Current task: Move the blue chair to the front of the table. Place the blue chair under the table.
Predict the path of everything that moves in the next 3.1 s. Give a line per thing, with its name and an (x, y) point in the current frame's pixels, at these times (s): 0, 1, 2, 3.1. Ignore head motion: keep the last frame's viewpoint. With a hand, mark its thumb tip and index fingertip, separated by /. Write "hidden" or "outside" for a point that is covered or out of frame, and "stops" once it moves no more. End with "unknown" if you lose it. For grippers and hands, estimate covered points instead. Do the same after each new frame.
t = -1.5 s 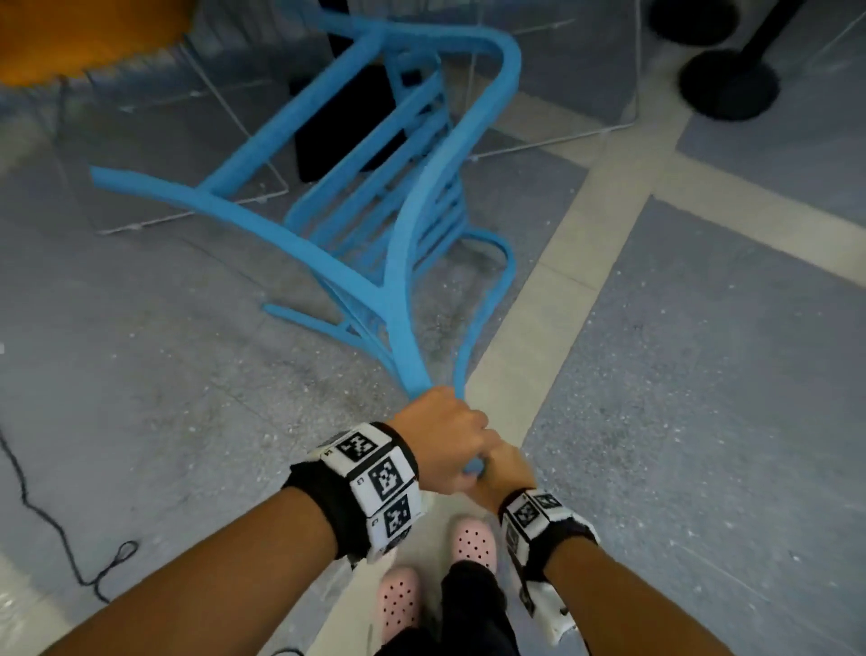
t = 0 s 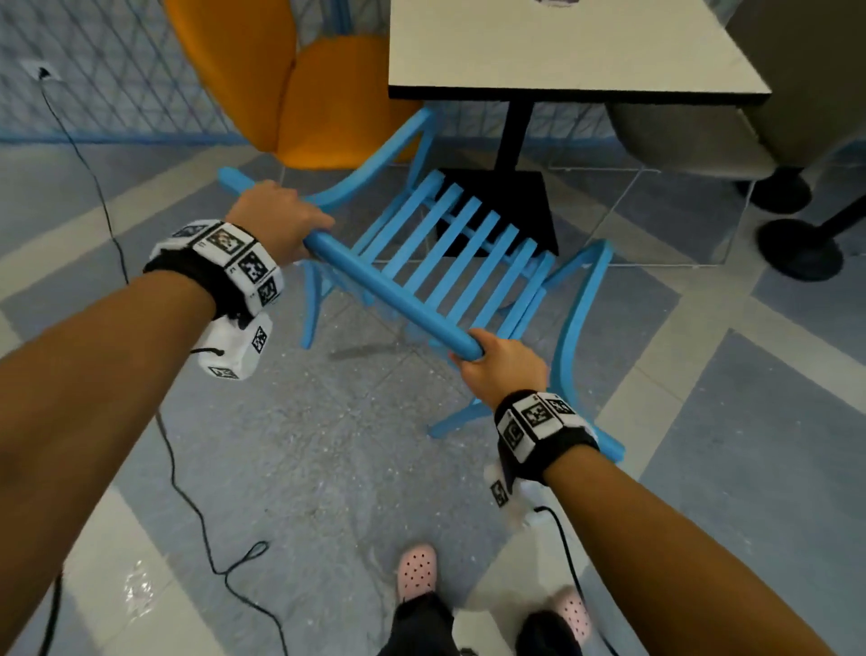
blue slatted chair: (440, 271) (436, 324) (628, 290) (643, 214)
left hand: (319, 256)/(314, 241) (363, 365)/(354, 350) (568, 368)/(541, 360) (567, 286)/(567, 269)
right hand: (451, 350)/(455, 345) (507, 378)/(517, 372) (703, 367)/(707, 361) (693, 270)/(689, 267)

